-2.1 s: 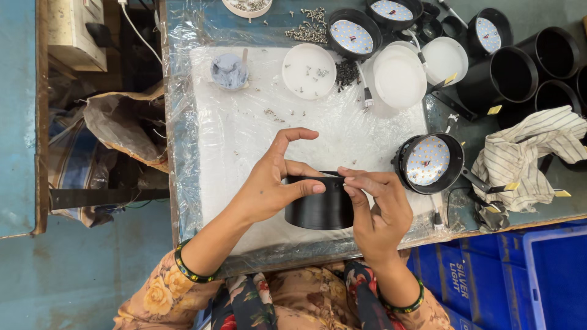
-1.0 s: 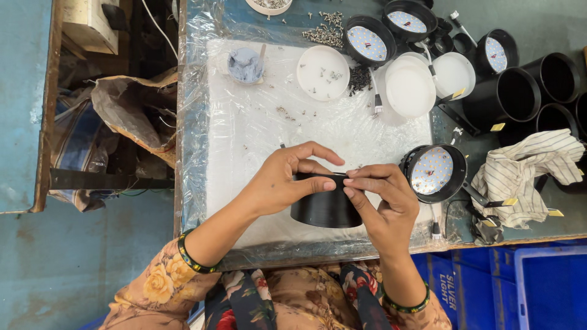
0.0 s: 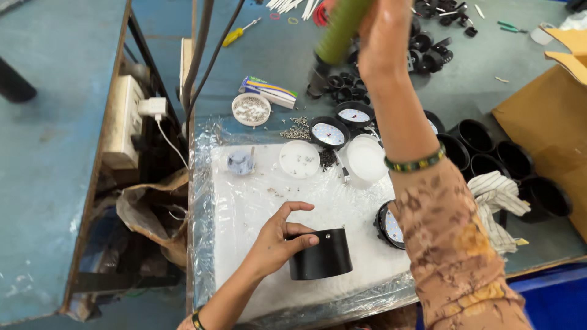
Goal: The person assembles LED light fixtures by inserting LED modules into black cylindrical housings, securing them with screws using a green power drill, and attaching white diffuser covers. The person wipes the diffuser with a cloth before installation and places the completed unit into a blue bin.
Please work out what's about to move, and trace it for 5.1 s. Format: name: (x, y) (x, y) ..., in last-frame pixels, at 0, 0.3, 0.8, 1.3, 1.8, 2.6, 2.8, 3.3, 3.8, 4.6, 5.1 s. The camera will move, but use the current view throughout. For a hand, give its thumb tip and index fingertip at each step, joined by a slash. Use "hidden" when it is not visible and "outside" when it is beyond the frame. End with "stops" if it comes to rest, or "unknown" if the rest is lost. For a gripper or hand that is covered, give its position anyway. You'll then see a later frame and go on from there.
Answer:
black cylindrical housing: (320, 254) (314, 249) (314, 248) (313, 249) (313, 249) (313, 247) (312, 246) (315, 245) (320, 248) (306, 246) (319, 250)
green power drill: (341, 32) (432, 135) (427, 206) (419, 205) (413, 203) (405, 201) (403, 201) (397, 200) (404, 204) (508, 224) (507, 242)
left hand: (317, 240)/(311, 209) (314, 236)/(309, 205) (315, 236)/(307, 204) (314, 236)/(307, 204) (315, 236)/(308, 205) (314, 234)/(308, 206) (315, 234)/(308, 205) (334, 279)/(312, 216) (329, 265)/(317, 222) (299, 282)/(286, 211) (329, 279)/(326, 220)
right hand: outside (494, 113)/(430, 101) (540, 249)/(430, 195) (517, 240)/(420, 197) (506, 237)/(413, 197) (499, 221)/(406, 188) (501, 229)/(402, 195) (465, 214)/(396, 191) (453, 205)/(388, 198) outside/(475, 232) (582, 292)/(462, 243)

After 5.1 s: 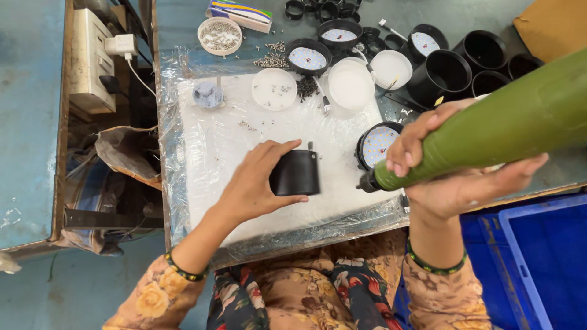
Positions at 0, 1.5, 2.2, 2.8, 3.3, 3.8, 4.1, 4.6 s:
black cylindrical housing: (293, 173) (288, 159) (289, 161) (299, 180) stops
green power drill: (486, 131) (437, 113) (435, 114) (417, 119) (411, 118) (408, 116) (405, 117) (409, 112)
left hand: (305, 201)/(298, 142) (287, 164)/(275, 131) (291, 168)/(277, 133) (304, 201)/(299, 152) stops
right hand: (567, 172)/(437, 142) (521, 148)/(406, 122) (510, 140)/(408, 122) (513, 149)/(402, 120) (508, 151)/(403, 116) (508, 141)/(401, 114) (505, 145)/(398, 116) (503, 143)/(398, 113)

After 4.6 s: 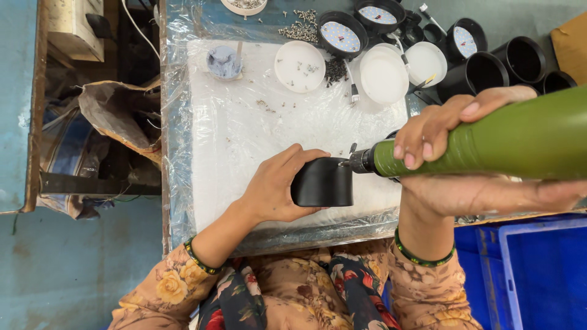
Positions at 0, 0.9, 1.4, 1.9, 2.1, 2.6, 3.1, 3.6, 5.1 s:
black cylindrical housing: (322, 182) (325, 190) (338, 192) (341, 166) (313, 175) (324, 189) (324, 186) (324, 182) (320, 190)
green power drill: (482, 142) (501, 130) (536, 145) (562, 150) (566, 154) (514, 154) (485, 147) (477, 153) (516, 108)
left hand: (325, 204)/(326, 153) (334, 169)/(330, 162) (354, 220)/(356, 152) (333, 198)/(320, 125) (306, 207)/(285, 140) (330, 219)/(343, 161) (335, 215)/(340, 161) (336, 207)/(339, 153) (333, 176)/(330, 168)
right hand: outside/(466, 139) outside/(477, 129) outside/(506, 148) outside/(508, 163) outside/(510, 169) outside/(462, 168) outside/(465, 144) outside/(461, 142) outside/(466, 129)

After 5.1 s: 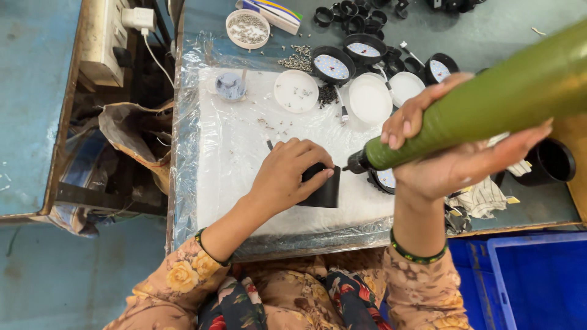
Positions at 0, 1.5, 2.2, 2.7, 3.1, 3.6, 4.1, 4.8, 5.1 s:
black cylindrical housing: (317, 187) (333, 209) (329, 200) (326, 198) (325, 198) (330, 197) (327, 205) (325, 196) (330, 196)
green power drill: (477, 108) hidden (411, 56) hidden hidden hidden hidden hidden hidden
round LED module with cable: hidden (330, 211) (327, 203) (324, 201) (323, 201) hidden hidden (323, 196) (330, 197)
black U-shaped bracket: hidden (324, 202) (321, 196) (319, 197) (320, 195) (332, 218) (353, 205) (348, 137) (326, 133)
left hand: (328, 174)/(326, 166) (320, 218)/(311, 210) (316, 204)/(310, 198) (312, 201)/(304, 195) (315, 198)/(314, 181) (336, 249)/(338, 211) (358, 229)/(363, 191) (355, 159)/(340, 142) (315, 221)/(313, 198)
right hand: (553, 148)/(432, 117) (318, 247)/(366, 187) (313, 235)/(360, 182) (311, 232)/(356, 180) (312, 232)/(358, 180) (315, 222)/(355, 179) (308, 226)/(342, 188) (310, 227)/(355, 178) (312, 225)/(357, 179)

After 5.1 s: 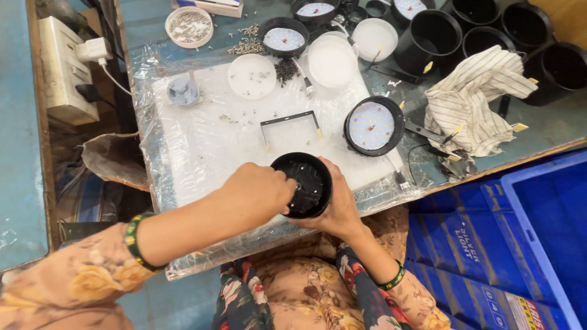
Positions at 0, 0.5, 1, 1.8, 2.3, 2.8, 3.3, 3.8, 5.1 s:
black cylindrical housing: (300, 185) (300, 186) (300, 179) (321, 166) stops
round LED module with cable: (301, 186) (301, 187) (293, 211) (258, 198) (249, 192) stops
white diffuser cover: (332, 62) (332, 62) (332, 62) (332, 62) (332, 62) (332, 62) (332, 62) (320, 59) (447, 203)
left hand: (289, 214)/(281, 192) (269, 201)/(274, 198) (266, 208)/(285, 189) (197, 175)/(202, 169) (186, 184)/(191, 179) (231, 230)/(204, 176) (229, 213)/(193, 179) (221, 210)/(185, 189) (207, 200)/(174, 187)
right hand: (292, 218)/(322, 160) (292, 221)/(322, 160) (293, 213)/(318, 158) (318, 223)/(313, 168) (289, 187)/(271, 175) (276, 226)/(281, 183) (350, 114)/(359, 103) (328, 77)/(330, 74) (461, 207)/(458, 199)

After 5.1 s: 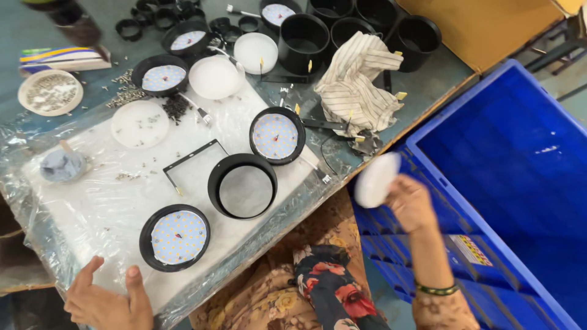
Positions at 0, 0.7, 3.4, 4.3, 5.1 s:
white diffuser cover: (377, 180) (324, 228) (212, 269) (219, 280) (216, 294)
striped white cloth: (358, 84) (358, 84) hidden (265, 329) (273, 306)
left hand: (138, 266)/(95, 266) (324, 299)/(333, 240) (174, 293)/(226, 225) (192, 302)/(222, 236) (225, 326)/(231, 253)
right hand: (387, 180)/(384, 173) (354, 220)/(351, 214) unknown

